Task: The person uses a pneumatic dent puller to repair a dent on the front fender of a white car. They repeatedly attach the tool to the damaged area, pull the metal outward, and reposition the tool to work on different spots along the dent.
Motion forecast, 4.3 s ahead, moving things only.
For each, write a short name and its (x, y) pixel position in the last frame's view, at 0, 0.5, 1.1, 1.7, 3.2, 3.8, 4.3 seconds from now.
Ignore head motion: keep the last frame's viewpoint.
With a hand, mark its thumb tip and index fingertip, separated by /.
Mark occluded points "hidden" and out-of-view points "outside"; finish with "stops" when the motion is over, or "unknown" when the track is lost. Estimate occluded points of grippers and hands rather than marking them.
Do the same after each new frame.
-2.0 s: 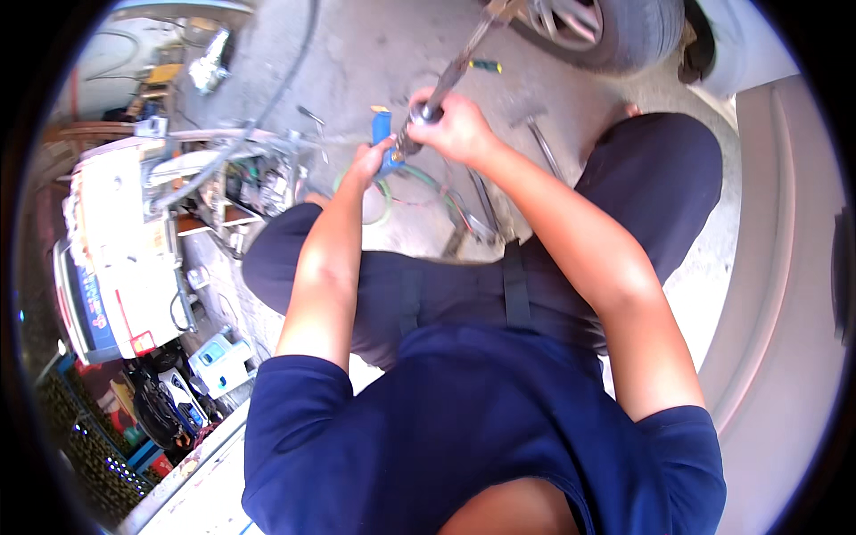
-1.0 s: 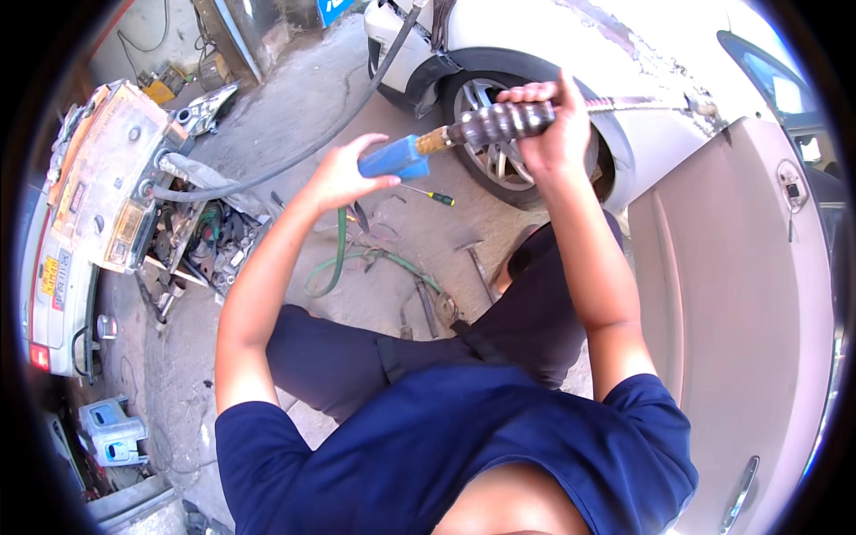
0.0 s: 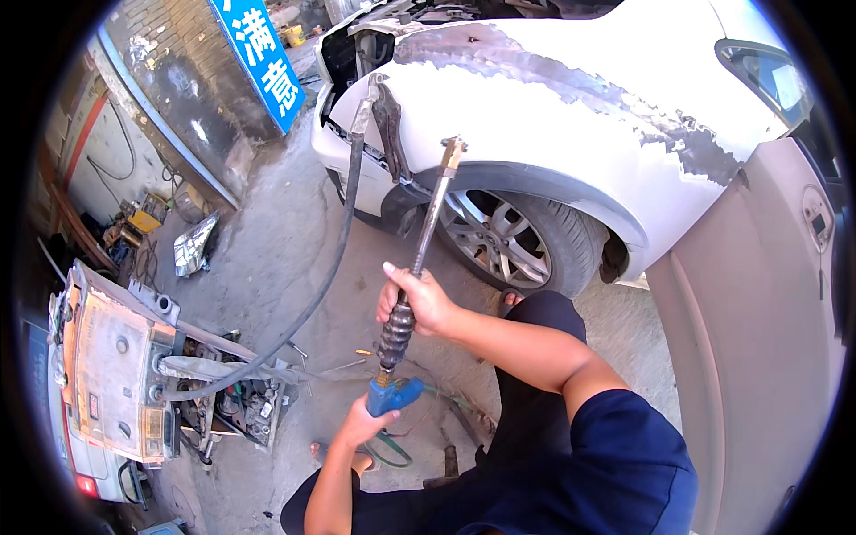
slide-hammer dent puller with blue grip: (400, 321) (402, 238) (358, 249) (373, 228) (383, 223) stops
left hand: (396, 410)/(387, 395) (358, 405)/(311, 403) (308, 427)/(315, 397) (302, 405)/(326, 391) (316, 410)/(324, 393) (290, 430)/(299, 390) (299, 435)/(320, 403)
right hand: (392, 263)/(399, 299) (429, 162)/(420, 204) (383, 142)/(387, 200) (406, 139)/(385, 178) (440, 127)/(444, 161) (420, 134)/(406, 162) (427, 132)/(404, 166)

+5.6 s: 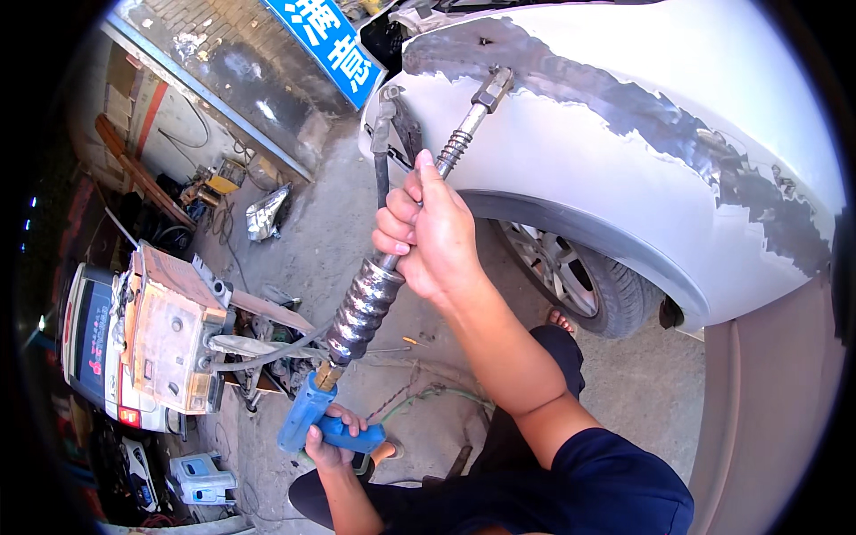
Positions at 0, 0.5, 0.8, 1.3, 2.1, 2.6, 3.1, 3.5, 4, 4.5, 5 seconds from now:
slide-hammer dent puller with blue grip: (377, 284) (385, 282) (385, 282) (385, 285) (386, 284) (383, 283) (405, 287) (354, 314) (399, 285) (396, 294) (396, 298)
left hand: (308, 430)/(335, 414) (310, 427)/(337, 412) (311, 432)/(337, 413) (308, 437)/(333, 419) (303, 439)/(325, 404) (305, 431)/(332, 407) (327, 439)/(348, 411) (299, 438)/(323, 423) (321, 423)/(349, 409) (320, 436)/(346, 420) (319, 449)/(343, 429)
right hand: (430, 153)/(419, 195) (442, 154)/(433, 193) (445, 155)/(433, 194) (447, 153)/(436, 193) (391, 200)/(392, 233) (386, 215)/(375, 242) (475, 149)/(458, 208) (393, 192)/(389, 242) (453, 161)/(446, 208) (457, 163)/(453, 212) (462, 162)/(458, 215)

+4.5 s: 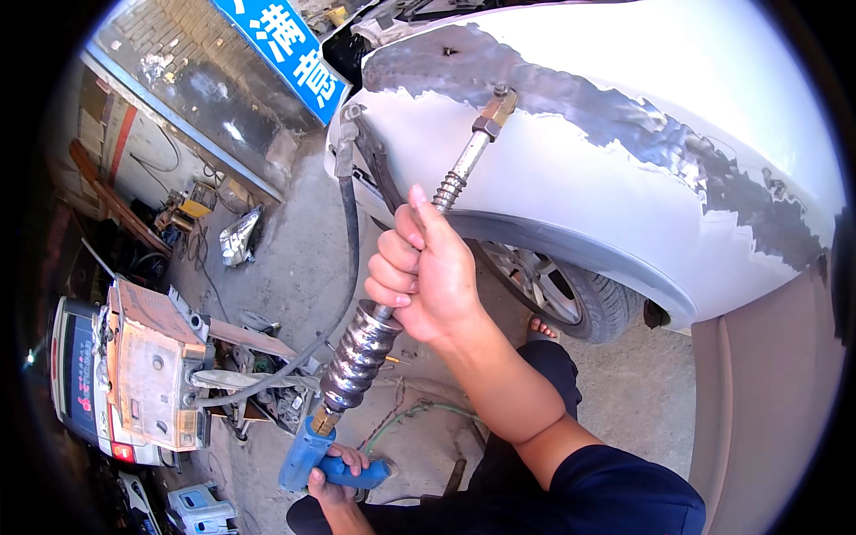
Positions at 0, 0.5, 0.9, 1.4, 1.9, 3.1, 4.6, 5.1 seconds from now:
slide-hammer dent puller with blue grip: (370, 329) (370, 335) (357, 331) (354, 332) (362, 333) (379, 331) (411, 345) (376, 322)
left hand: (311, 472)/(335, 453) (311, 486)/(333, 463) (302, 494)/(321, 465) (299, 492)/(320, 467) (298, 490)/(320, 470) (310, 489)/(330, 469) (325, 500)/(346, 475) (305, 478)/(327, 463)

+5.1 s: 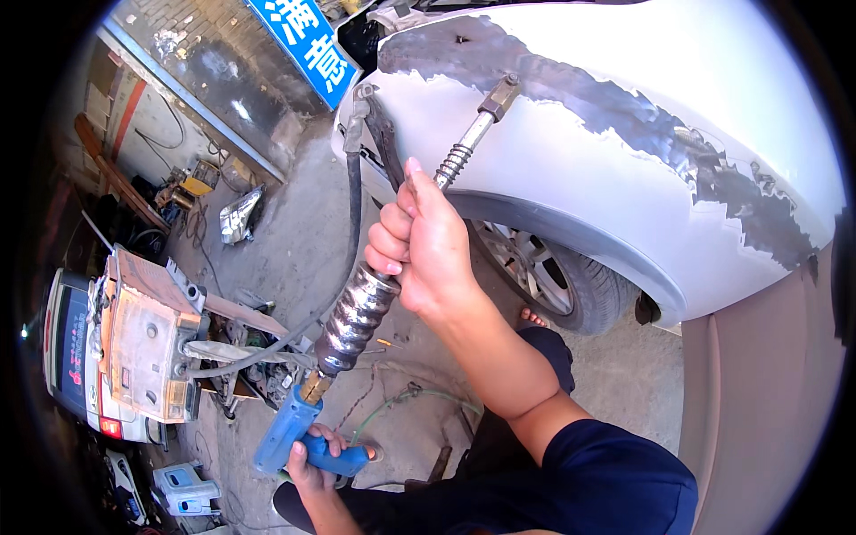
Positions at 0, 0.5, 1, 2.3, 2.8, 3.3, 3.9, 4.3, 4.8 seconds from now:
slide-hammer dent puller with blue grip: (373, 288) (382, 288) (403, 279) (414, 319) (419, 277) (314, 376) (402, 271) (469, 299) (434, 400)
left hand: (291, 447)/(314, 434) (308, 431)/(326, 412) (329, 418)/(341, 394) (390, 392)/(405, 391) (290, 298)/(294, 299) (311, 329)/(311, 329) (296, 301)/(293, 294) (291, 290)/(279, 275) (275, 322)/(270, 310)
right hand: (417, 162)/(425, 217) (431, 162)/(431, 219) (448, 170)/(451, 220) (370, 305)/(413, 321) (427, 297)/(416, 324) (396, 278)/(386, 305) (452, 253)/(436, 285) (492, 259)/(480, 287) (491, 399)/(467, 429)

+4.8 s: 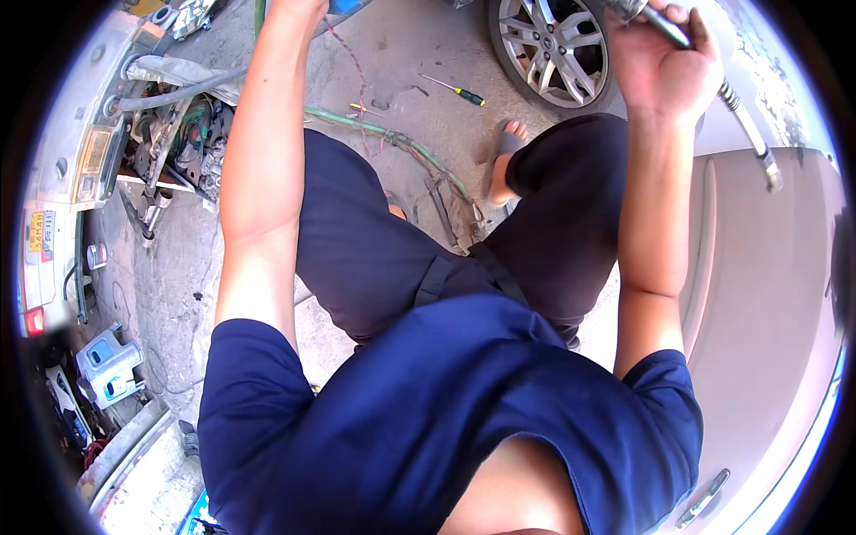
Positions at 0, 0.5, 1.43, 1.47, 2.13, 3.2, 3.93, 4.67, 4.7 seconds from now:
slide-hammer dent puller with blue grip: (631, 5) outside (633, 9) (628, 7) (637, 13) outside outside outside outside
left hand: outside outside outside outside outside (340, 90)/(354, 84) (397, 58)/(389, 47) (356, 31)/(356, 23) (358, 27)/(358, 19)
right hand: (702, 13)/(691, 21) (727, 22)/(720, 46) (719, 53)/(711, 70) (715, 50)/(707, 67) (702, 48)/(699, 70) unknown

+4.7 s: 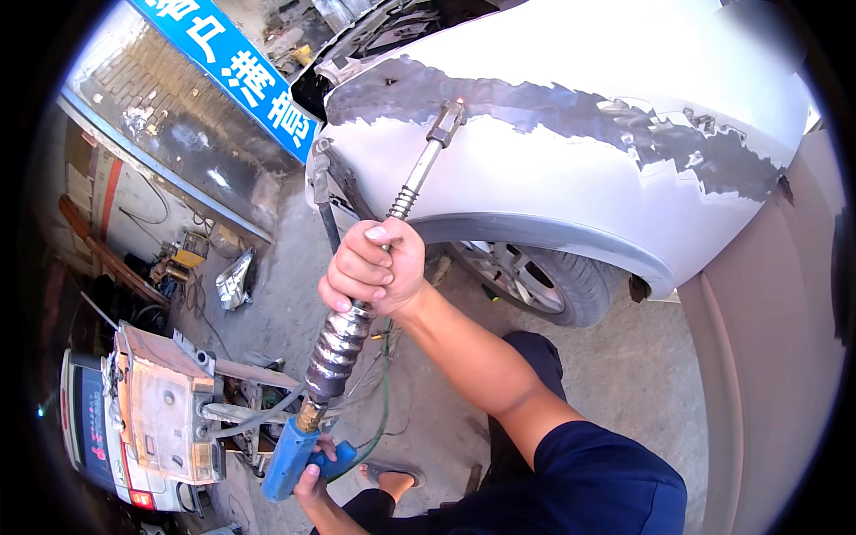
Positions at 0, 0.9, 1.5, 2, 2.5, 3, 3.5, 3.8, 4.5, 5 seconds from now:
slide-hammer dent puller with blue grip: (348, 325) (361, 320) (345, 353) (371, 330) (378, 328) (375, 325) (377, 326) (375, 328) (383, 320) (399, 332)
left hand: (316, 470)/(318, 441) (309, 476)/(314, 449) (306, 485)/(314, 463) (339, 472)/(345, 455) (341, 470)/(347, 450) (349, 473)/(354, 451) (352, 477)/(357, 451) (346, 476)/(352, 445) (345, 473)/(349, 442) (353, 483)/(359, 456)
right hand: (378, 232)/(388, 261) (377, 222)/(367, 253) (390, 224)/(398, 274) (385, 204)/(390, 250) unknown

